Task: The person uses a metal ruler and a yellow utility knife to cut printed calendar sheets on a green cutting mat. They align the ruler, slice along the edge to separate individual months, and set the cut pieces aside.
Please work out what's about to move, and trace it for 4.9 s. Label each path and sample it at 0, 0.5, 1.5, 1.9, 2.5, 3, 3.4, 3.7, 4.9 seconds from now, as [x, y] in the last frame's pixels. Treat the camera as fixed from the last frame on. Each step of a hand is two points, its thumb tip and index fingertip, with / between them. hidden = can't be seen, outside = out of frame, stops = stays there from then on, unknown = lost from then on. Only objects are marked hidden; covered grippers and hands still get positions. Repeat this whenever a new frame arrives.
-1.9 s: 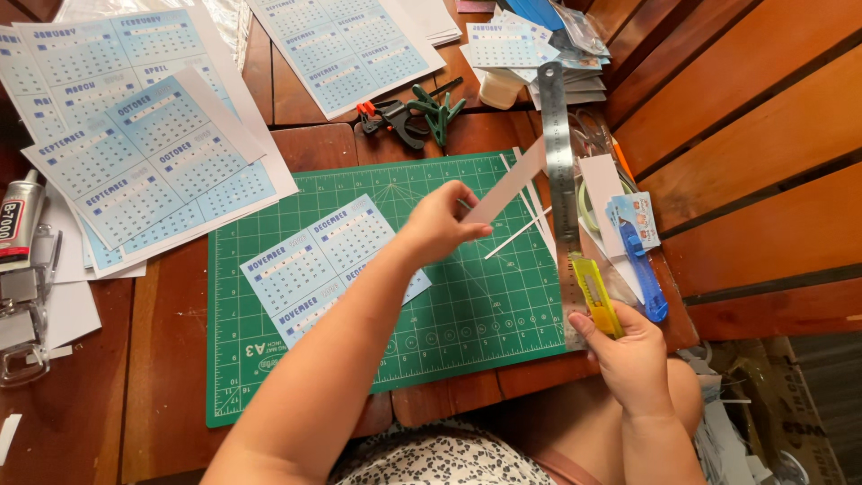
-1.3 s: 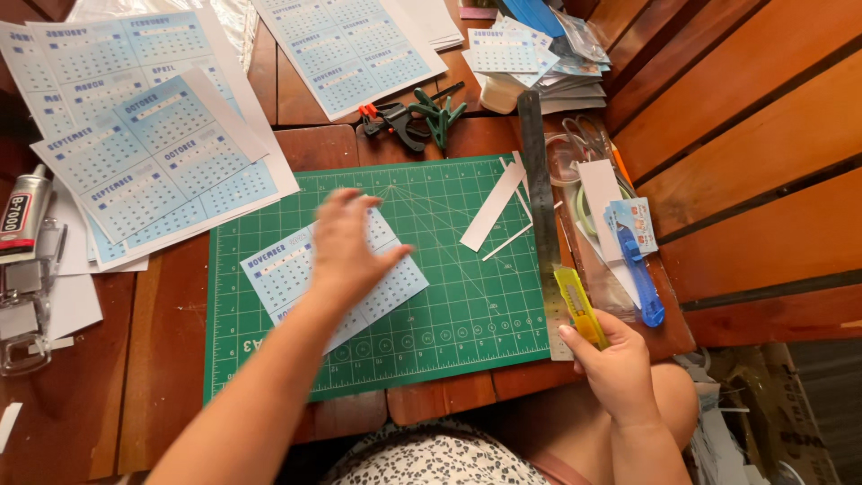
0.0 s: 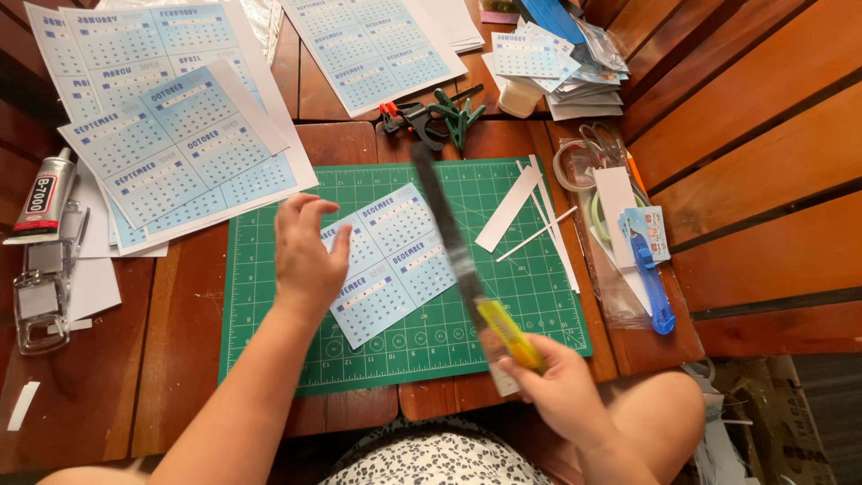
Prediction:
metal ruler: [461, 263] [385, 284] stops
yellow utility knife: [512, 335] [440, 335] [457, 345] stops
left hand: [348, 225]/[334, 212] [385, 285]/[360, 235] [387, 282]/[353, 225] stops
right hand: [501, 368]/[495, 356] [435, 363]/[427, 331] [453, 375]/[447, 363] [453, 376]/[447, 362] [453, 377]/[450, 372] stops

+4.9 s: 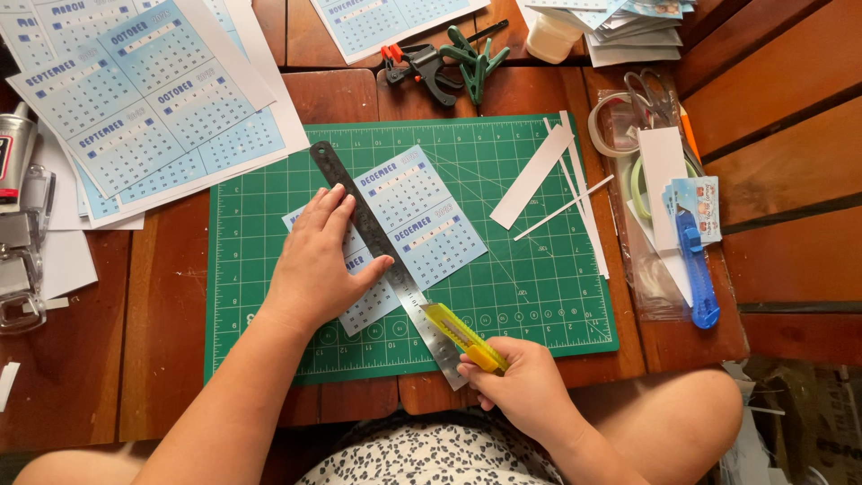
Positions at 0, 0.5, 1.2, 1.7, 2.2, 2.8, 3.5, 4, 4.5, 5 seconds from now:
yellow utility knife: [466, 338] [490, 317] [379, 199] [366, 197] [361, 198] [361, 195] [362, 198] [369, 214] [386, 243] [404, 273]
left hand: [388, 261]/[351, 196] [408, 286]/[353, 194] [406, 280]/[353, 198] [382, 233]/[355, 198] [377, 226]/[354, 197] [375, 225]/[356, 197] [366, 228]/[355, 198] [376, 242]/[356, 200] [397, 272]/[354, 200] [404, 280]/[354, 202]
right hand: [460, 368]/[459, 367] [480, 352]/[477, 347] [383, 223]/[383, 186] [372, 221]/[369, 185] [369, 220]/[367, 187] [368, 218]/[366, 183] [367, 218]/[364, 187] [378, 234]/[373, 203] [400, 265]/[390, 235] [423, 299]/[406, 267]

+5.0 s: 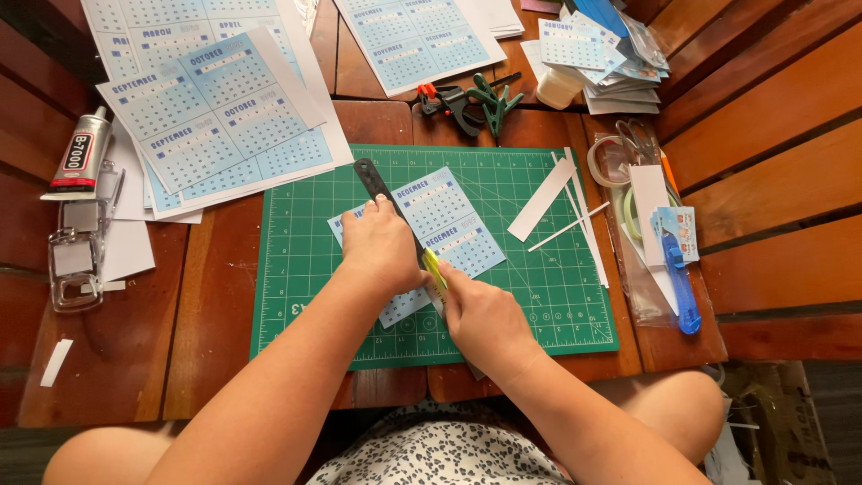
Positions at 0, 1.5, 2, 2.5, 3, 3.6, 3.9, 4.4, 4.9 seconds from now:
metal ruler: [419, 265] [421, 269] [421, 265] [473, 241] [558, 224] [555, 216] stops
yellow utility knife: [436, 273] [515, 325] [471, 340] [525, 318] [591, 294] [584, 300] hidden hidden hidden
November calendar sheet: [384, 268] [384, 268] [382, 267] [397, 258] [455, 247] [489, 277] [489, 277] [484, 271] [416, 201]
left hand: [434, 281]/[391, 211] [434, 273]/[395, 221] [399, 252]/[353, 195] [377, 214]/[363, 212] [461, 224]/[433, 171] [444, 204]/[438, 198] [425, 195]/[426, 185] [429, 238]/[418, 200] [368, 211]/[352, 163]
right hand: [453, 296]/[438, 269] [518, 353]/[511, 326] [464, 367]/[481, 336] [515, 348]/[519, 329] [582, 317]/[597, 296] [567, 313]/[589, 284] [508, 288]/[521, 244] [484, 280]/[491, 243] [464, 210]/[488, 135]

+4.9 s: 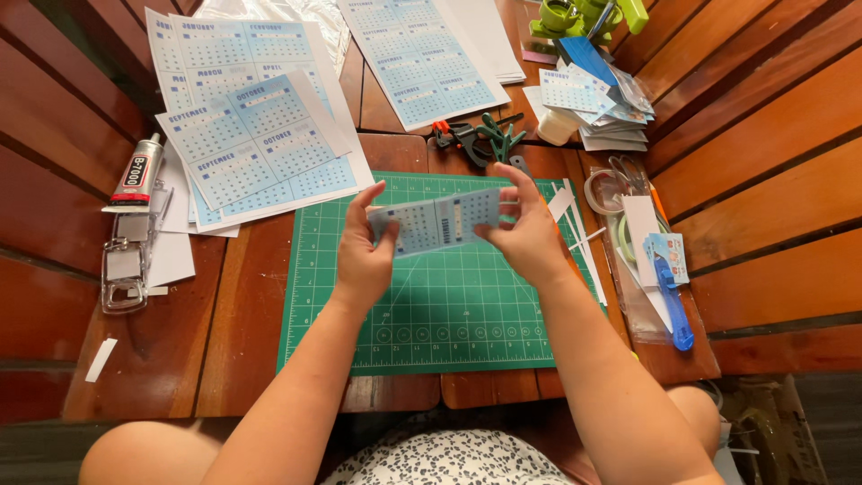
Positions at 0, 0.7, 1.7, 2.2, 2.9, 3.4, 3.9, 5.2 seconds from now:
yellow utility knife: hidden [600, 328] [600, 328] [600, 328] [600, 328] [600, 328] [589, 319] [619, 292]
November calendar sheet: [435, 222] [423, 232] [423, 229] [423, 225] [422, 244] stops
left hand: [391, 231]/[379, 188] [390, 233]/[376, 194] [386, 231]/[387, 205] [387, 231]/[388, 228] [392, 259]/[377, 204] [400, 257]/[405, 255] stops
right hand: [477, 232]/[499, 167] [457, 240]/[461, 204] [463, 238]/[458, 219] [463, 242]/[476, 204] [456, 238]/[465, 204] [457, 240]/[464, 212] [578, 327]/[596, 306] [590, 323]/[604, 315]

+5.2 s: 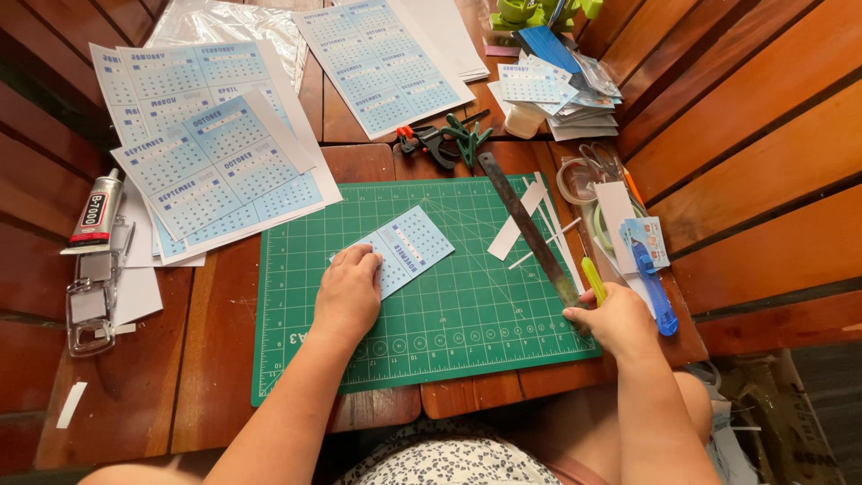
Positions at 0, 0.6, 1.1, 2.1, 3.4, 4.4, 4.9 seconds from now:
metal ruler: [533, 237] [540, 219] [404, 270] [410, 288] stops
yellow utility knife: [595, 283] [593, 301] [463, 317] [474, 325] [479, 321] stops
left hand: [376, 270]/[378, 264] [376, 271]/[376, 266] [377, 272]/[366, 234] [394, 277]/[376, 247] stops
right hand: [572, 316]/[586, 306] [565, 316]/[562, 306] [454, 333]/[446, 313] [461, 353]/[449, 330] stops

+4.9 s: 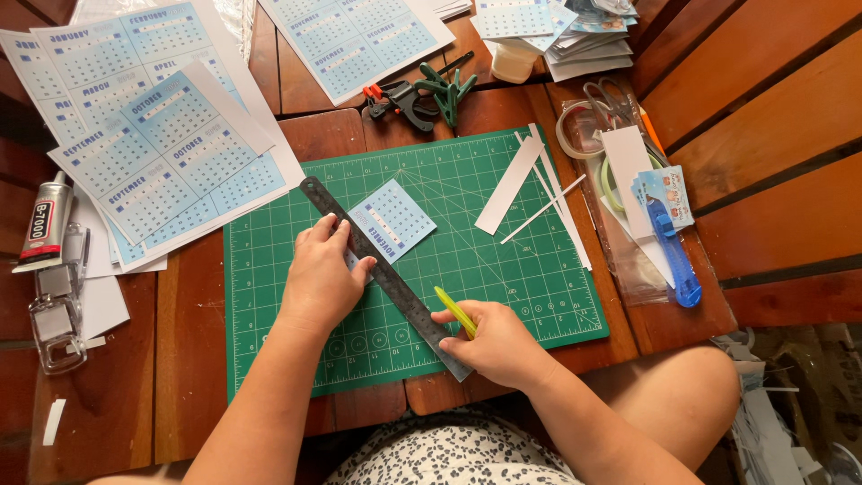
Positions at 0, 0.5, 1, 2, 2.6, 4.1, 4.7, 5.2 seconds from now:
yellow utility knife: [457, 313] [456, 314] [455, 314] [366, 223] [357, 226] [357, 233] [366, 246] [386, 268]
right hand: [446, 346]/[434, 322] [446, 348]/[434, 323] [445, 347]/[435, 323] [371, 241]/[365, 217] [368, 243]/[361, 215] [369, 252]/[359, 226] [381, 264]/[368, 241] [402, 287]/[386, 263]

